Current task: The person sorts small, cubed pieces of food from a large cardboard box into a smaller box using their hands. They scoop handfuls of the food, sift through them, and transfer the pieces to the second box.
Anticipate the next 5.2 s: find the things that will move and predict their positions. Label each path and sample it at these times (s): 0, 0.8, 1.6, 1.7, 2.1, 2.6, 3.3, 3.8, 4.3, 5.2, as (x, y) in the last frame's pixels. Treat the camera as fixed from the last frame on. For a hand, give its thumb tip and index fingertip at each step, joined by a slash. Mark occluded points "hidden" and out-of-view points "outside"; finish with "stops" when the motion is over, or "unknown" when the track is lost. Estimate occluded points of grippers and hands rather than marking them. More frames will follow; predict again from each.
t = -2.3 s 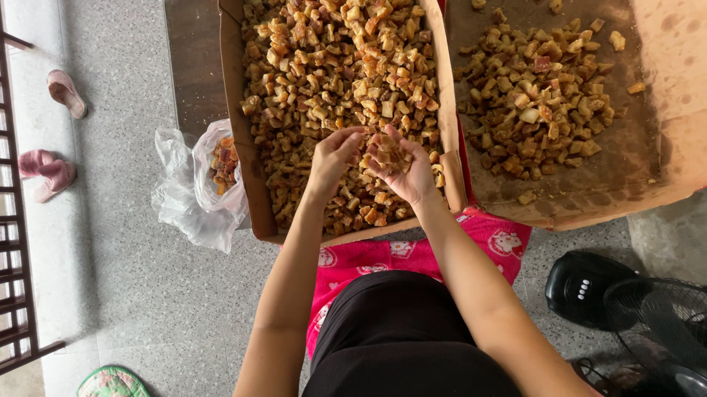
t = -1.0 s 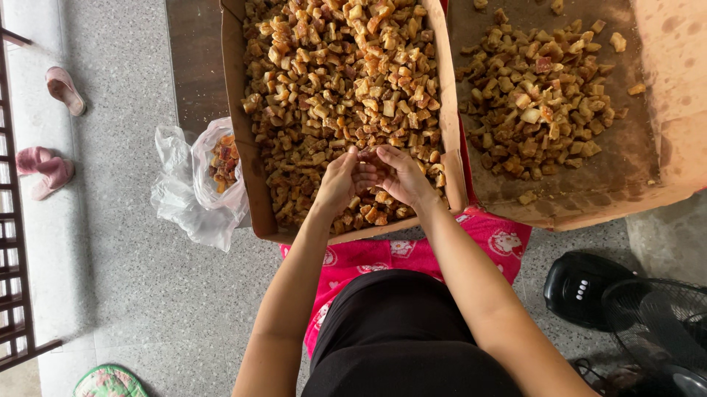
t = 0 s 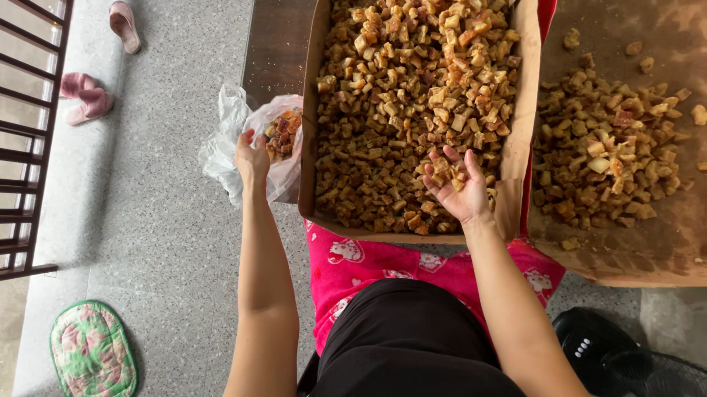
handful of golden food cubes: (447, 173) (460, 174) (445, 170) (445, 173) (445, 173) (449, 175) (432, 184) (449, 173) (632, 122) hidden
left hand: (262, 134)/(253, 128) (407, 152)/(391, 120) (447, 164)/(471, 133) (454, 160)/(471, 131) (419, 156)/(419, 149) (406, 160)/(406, 159) (424, 158)/(424, 151) (432, 162)/(439, 147) (413, 152)/(416, 142) (437, 125)/(447, 125)
right hand: (472, 150)/(448, 148) (477, 155)/(464, 150) (479, 146)/(443, 139) (477, 149)/(440, 143) (473, 151)/(452, 141) (470, 151)/(454, 150) (436, 161)/(428, 165) (470, 155)/(453, 149) (693, 99)/(652, 97) (458, 152)/(473, 133)

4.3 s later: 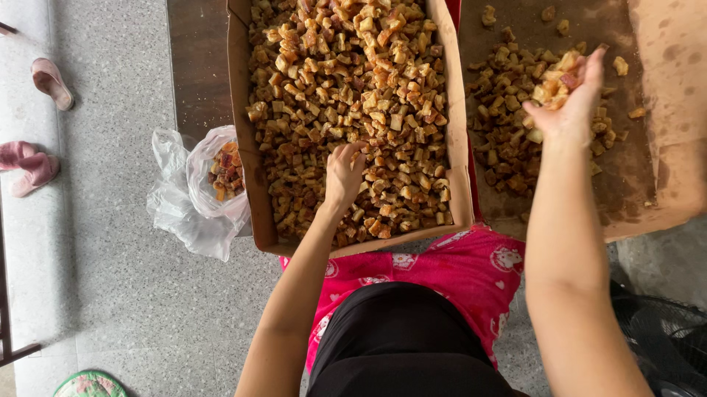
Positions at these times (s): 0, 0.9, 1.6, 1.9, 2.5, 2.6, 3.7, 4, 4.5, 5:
handful of golden food cubes: hidden hidden hidden hidden (341, 141) (352, 147) (370, 162) (377, 165) (371, 197) (423, 157)
reddish food scrap: hidden (382, 128) (214, 167) hidden hidden hidden hidden hidden hidden hidden
left hand: (360, 155)/(362, 144) (377, 124)/(387, 122) (220, 169)/(219, 160) (242, 125)/(241, 108) (329, 150)/(334, 137) (341, 155)/(345, 141) (372, 173)/(361, 152) (366, 169)/(368, 154) (355, 171)/(370, 181) (377, 140)/(384, 132)
right hand: (604, 52)/(572, 57) (406, 145)/(416, 123) (391, 151)/(394, 142) (392, 151)/(395, 143) (367, 160)/(364, 143) (365, 160)/(362, 141) (383, 164)/(376, 162) (391, 162)/(385, 163) (379, 187)/(374, 190) (434, 132)/(426, 141)

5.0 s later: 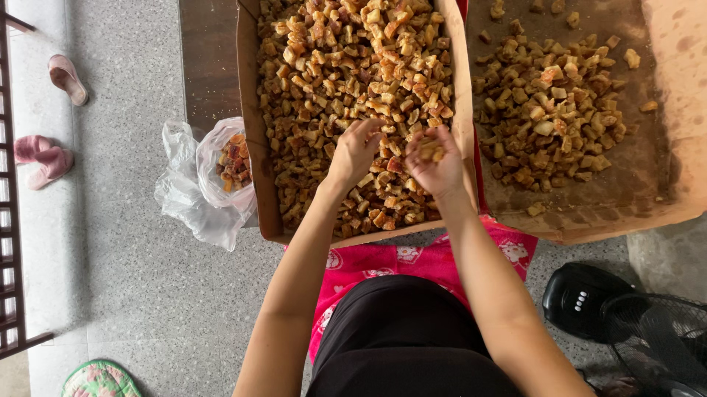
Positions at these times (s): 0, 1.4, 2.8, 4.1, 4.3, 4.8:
handful of golden food cubes: (429, 151) (402, 162) (411, 158) (422, 153) stops
left hand: (383, 133)/(389, 125) (370, 207)/(359, 175) (375, 138)/(382, 133) (231, 164)/(227, 155) (258, 146)/(258, 133) (359, 171)/(360, 161)
right hand: (440, 125)/(432, 135) (422, 136)/(404, 127) (431, 137)/(410, 127) (441, 132)/(425, 124) stops

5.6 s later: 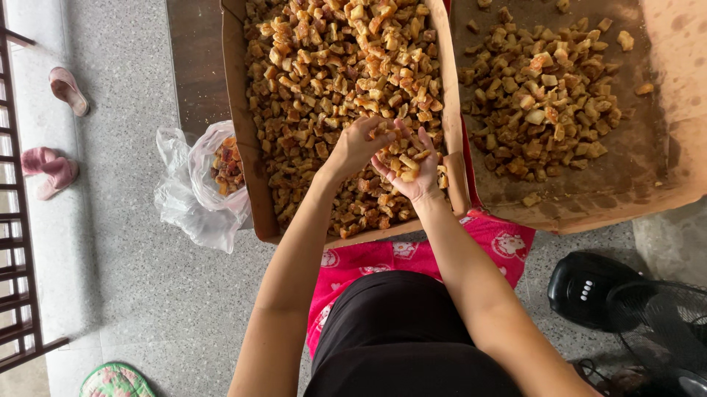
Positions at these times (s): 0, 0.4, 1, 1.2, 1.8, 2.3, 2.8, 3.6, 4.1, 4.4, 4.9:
handful of golden food cubes: (403, 156) (405, 155) (497, 95) (564, 48) hidden hidden hidden hidden hidden hidden hidden
left hand: (394, 134)/(389, 129) (381, 134)/(388, 115) (397, 198)/(381, 164) (396, 197)/(382, 163) (398, 196)/(382, 164) (291, 77)/(281, 64) (313, 78)/(291, 53) (290, 14)/outside (318, 36)/(312, 37) (327, 67)/(320, 68) (342, 142)/(334, 124)
right hand: (424, 128)/(399, 123) (424, 128)/(403, 125) (534, 66)/(505, 66) (630, 31)/(591, 38) (444, 81)/(443, 77) (396, 44)/(410, 23) (363, 73)/(379, 62) outside (341, 35)/(345, 14) (343, 76)/(343, 48) (364, 159)/(364, 118)

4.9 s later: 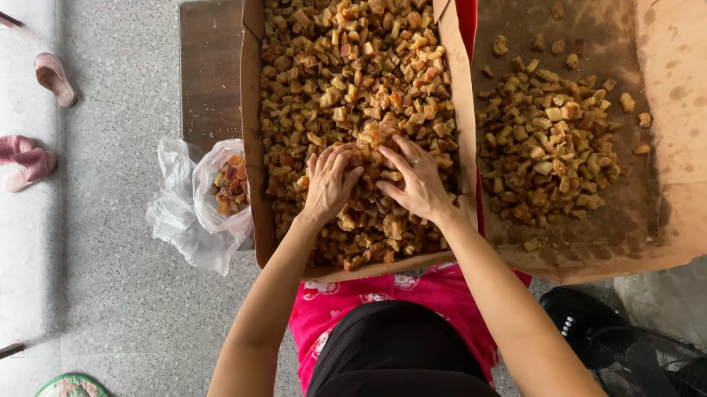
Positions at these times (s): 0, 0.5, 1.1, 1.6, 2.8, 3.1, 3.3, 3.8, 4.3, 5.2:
handful of golden food cubes: hidden hidden (425, 177) (425, 179) (419, 179) (412, 190) (412, 194) (437, 192) (437, 187) (445, 189)
left hand: (361, 169)/(353, 150) (325, 187)/(319, 169) (242, 165)/(242, 147) (206, 208)/(178, 190) (380, 167)/(382, 155) (403, 168)/(407, 162) (404, 178)/(412, 158) (388, 186)/(391, 182) (392, 173)/(399, 158) (320, 210)/(324, 200)
right hand: (378, 187)/(384, 147) (400, 194)/(407, 169) (425, 181)/(426, 166) (425, 181)/(423, 168) (441, 168)/(422, 156) (431, 171)/(410, 167) (437, 172)/(413, 171) (464, 172)/(438, 171) (453, 164)/(434, 165) (468, 168)/(447, 168)

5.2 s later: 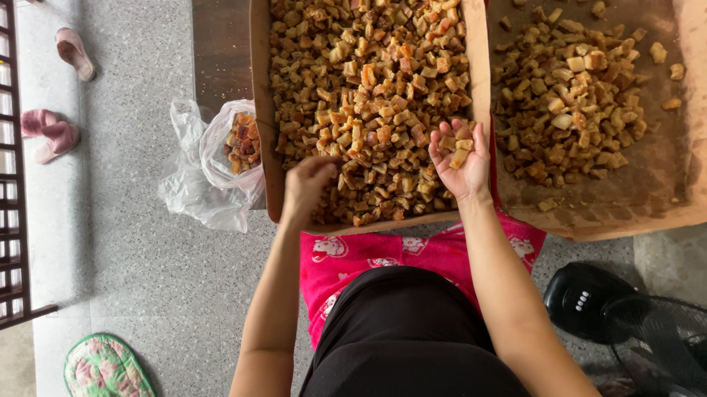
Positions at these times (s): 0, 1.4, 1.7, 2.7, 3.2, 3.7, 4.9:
handful of golden food cubes: (456, 147) (437, 147) (443, 152) (453, 150) (450, 146) (469, 142) (460, 141)
left hand: (329, 170)/(333, 161) (414, 133)/(435, 116) (395, 117)/(413, 107) (393, 135)/(401, 120) (394, 113)/(404, 102) (401, 159)/(401, 146) (366, 145)/(363, 116)
right hand: (481, 124)/(458, 124) (458, 128)/(431, 117) (465, 129)/(444, 121) (480, 128)/(458, 118) (480, 122)/(457, 116) (506, 121)/(476, 113) (486, 113)/(470, 118)

